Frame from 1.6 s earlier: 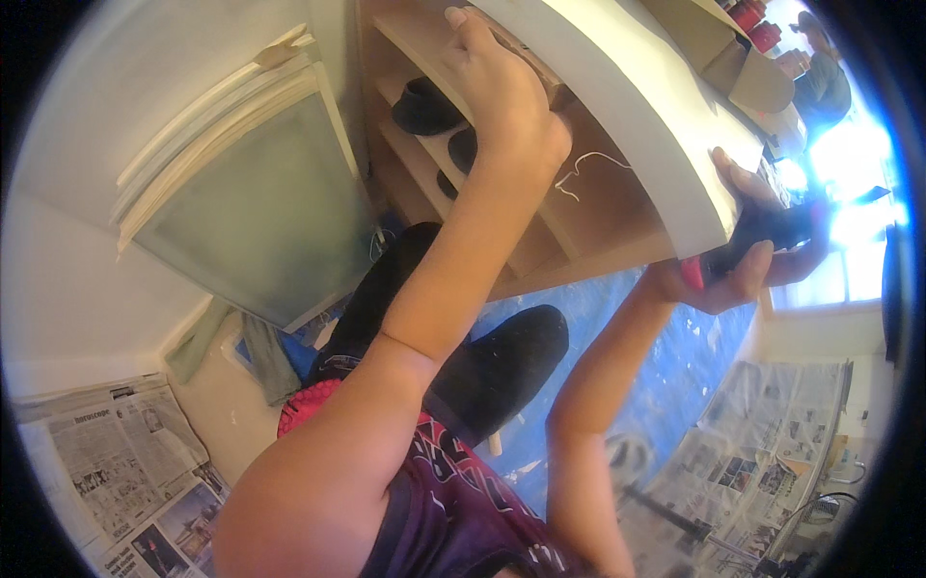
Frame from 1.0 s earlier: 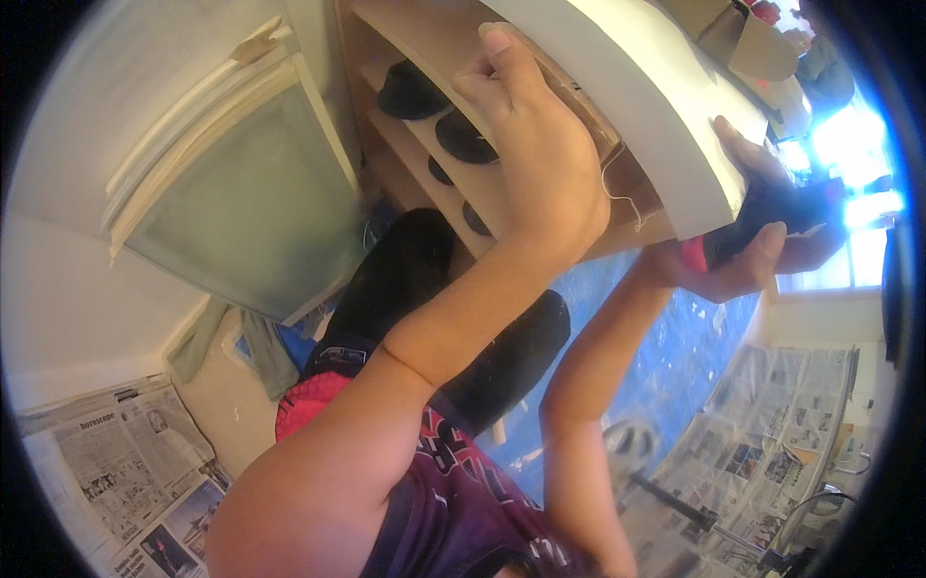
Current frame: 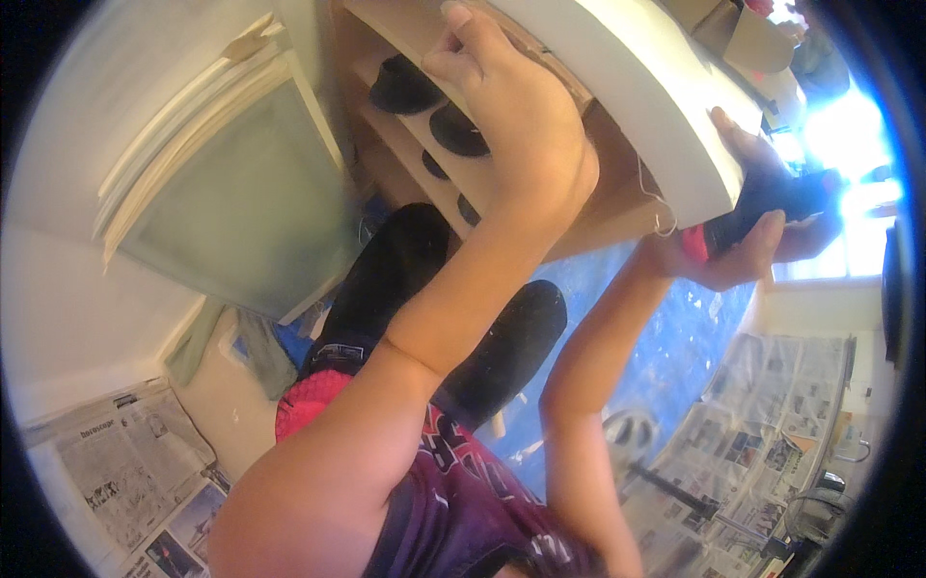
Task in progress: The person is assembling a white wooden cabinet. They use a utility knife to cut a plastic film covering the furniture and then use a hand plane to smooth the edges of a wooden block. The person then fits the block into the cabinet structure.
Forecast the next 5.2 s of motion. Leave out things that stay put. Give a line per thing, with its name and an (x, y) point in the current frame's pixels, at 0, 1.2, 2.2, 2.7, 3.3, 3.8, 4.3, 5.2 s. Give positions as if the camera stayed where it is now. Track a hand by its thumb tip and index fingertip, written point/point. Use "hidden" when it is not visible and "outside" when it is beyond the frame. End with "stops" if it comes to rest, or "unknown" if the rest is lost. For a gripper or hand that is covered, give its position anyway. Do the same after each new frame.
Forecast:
wooden hand plane: (547, 69) (555, 96) (493, 34) (511, 60) (526, 83) (519, 70) (533, 77) (581, 140)
black and red utility knife: (767, 205) (771, 205) (782, 228) (796, 240) (785, 231) (790, 246) (791, 246) (775, 217)
left hand: outside/(473, 8) (497, 39)/(543, 47) (453, 10)/outside (501, 72)/(530, 32) (510, 92)/(544, 56) (502, 70)/(544, 40) (529, 83)/(568, 52) (585, 144)/(608, 99)
right hand: (777, 217)/(807, 171) (781, 219)/(834, 173) (777, 256)/(834, 195) (787, 265)/(834, 193) (786, 254)/(845, 208) (784, 245)/(840, 210) (782, 240)/(837, 206) (778, 241)/(836, 196)

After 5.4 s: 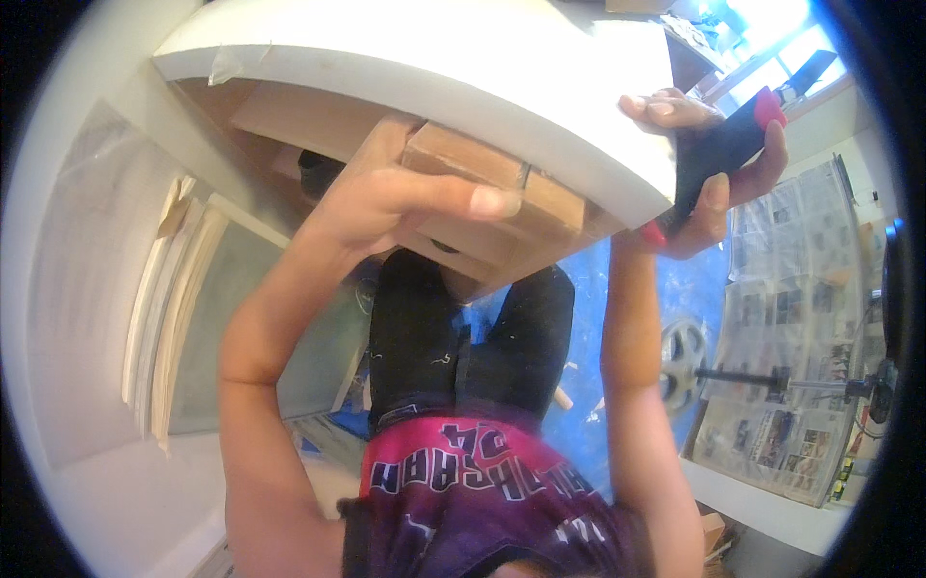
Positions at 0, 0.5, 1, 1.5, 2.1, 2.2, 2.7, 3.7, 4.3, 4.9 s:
wooden hand plane: (492, 182) (518, 191) (231, 194) (324, 272) (280, 152) (248, 189) (339, 269) (454, 244) (485, 169) (467, 182)
black and red utility knife: (718, 153) (727, 158) (733, 162) (703, 143) (621, 354) (541, 373) (545, 381) (555, 400) stops
left hand: (511, 206)/(508, 119) (525, 214)/(524, 125) (212, 256)/(256, 202) (310, 302)/(315, 244) (174, 169)/(283, 86) (152, 189)/(255, 120) (265, 288)/(329, 224) (439, 114)/(494, 69) (315, 63)/(311, 7) (367, 90)/(410, 24)
right hand: (727, 191)/(769, 113) (728, 196)/(767, 111) (731, 202)/(751, 113) (750, 174)/(772, 102) (609, 353)/(622, 350) (552, 379)/(570, 370) (574, 369)/(593, 363) (480, 261)/(477, 214) (480, 185)/(532, 161) (445, 199)/(504, 175)

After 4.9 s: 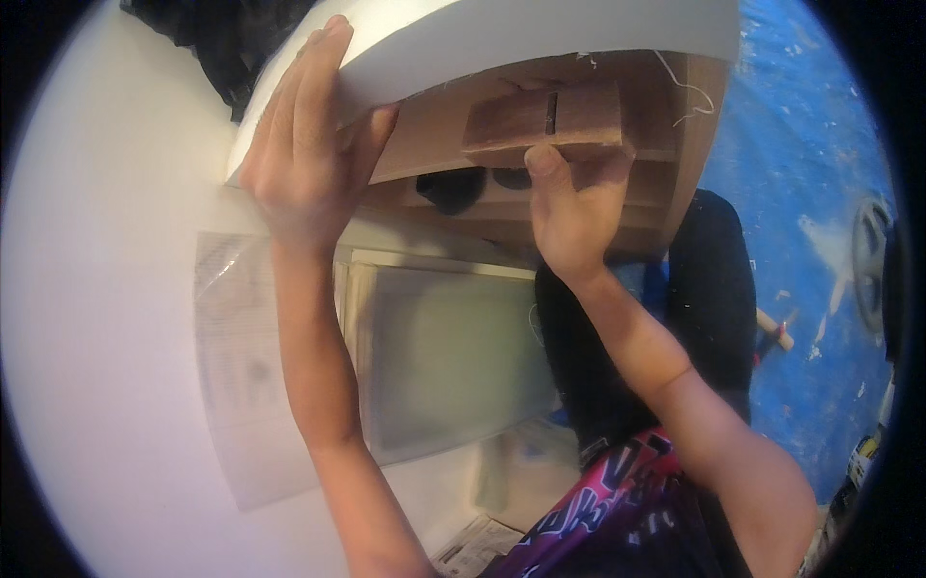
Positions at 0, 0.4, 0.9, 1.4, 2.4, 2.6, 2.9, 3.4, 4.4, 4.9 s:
wooden hand plane: (546, 124) (506, 96) (512, 141) (539, 176) (554, 89) (547, 88) (546, 83) (509, 106) (446, 117) (411, 125)
left hand: (389, 101)/(347, 34) (475, 135)/(367, 8) (506, 177)/(381, 20) (478, 164)/(382, 22) (474, 120)/(484, 58) (459, 127)/(471, 62) (464, 117)/(473, 61) (434, 144)/(456, 89) (384, 156)/(417, 96) (351, 170)/(399, 105)
right hand: (528, 153)/(585, 97) (464, 124)/(567, 40) (524, 107)/(554, 82) (569, 218)/(527, 140) (559, 88)/(620, 39) (547, 93)/(603, 44) (551, 82)/(583, 51) (511, 109)/(542, 67) (441, 118)/(481, 64) (403, 128)/(440, 81)

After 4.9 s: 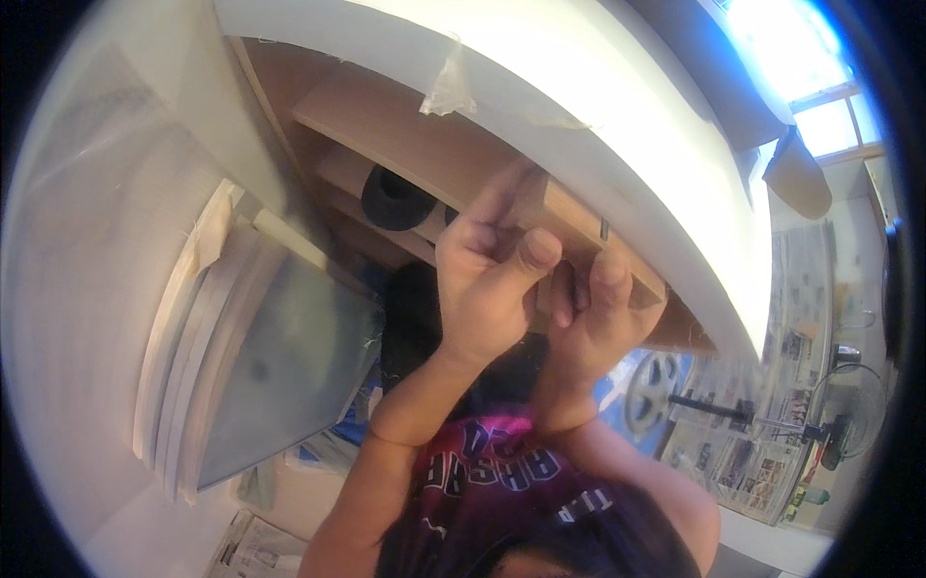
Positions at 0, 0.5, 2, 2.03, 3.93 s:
wooden hand plane: (593, 243) (541, 197) (336, 68) (338, 66) (357, 62)
left hand: (545, 245)/(539, 160) (480, 190)/(480, 123) (277, 65)/(323, 32) stops
right hand: (601, 250)/(617, 217) (553, 204)/(576, 171) (346, 45)/(355, 37) (346, 45)/(357, 38) (350, 73)/(401, 46)

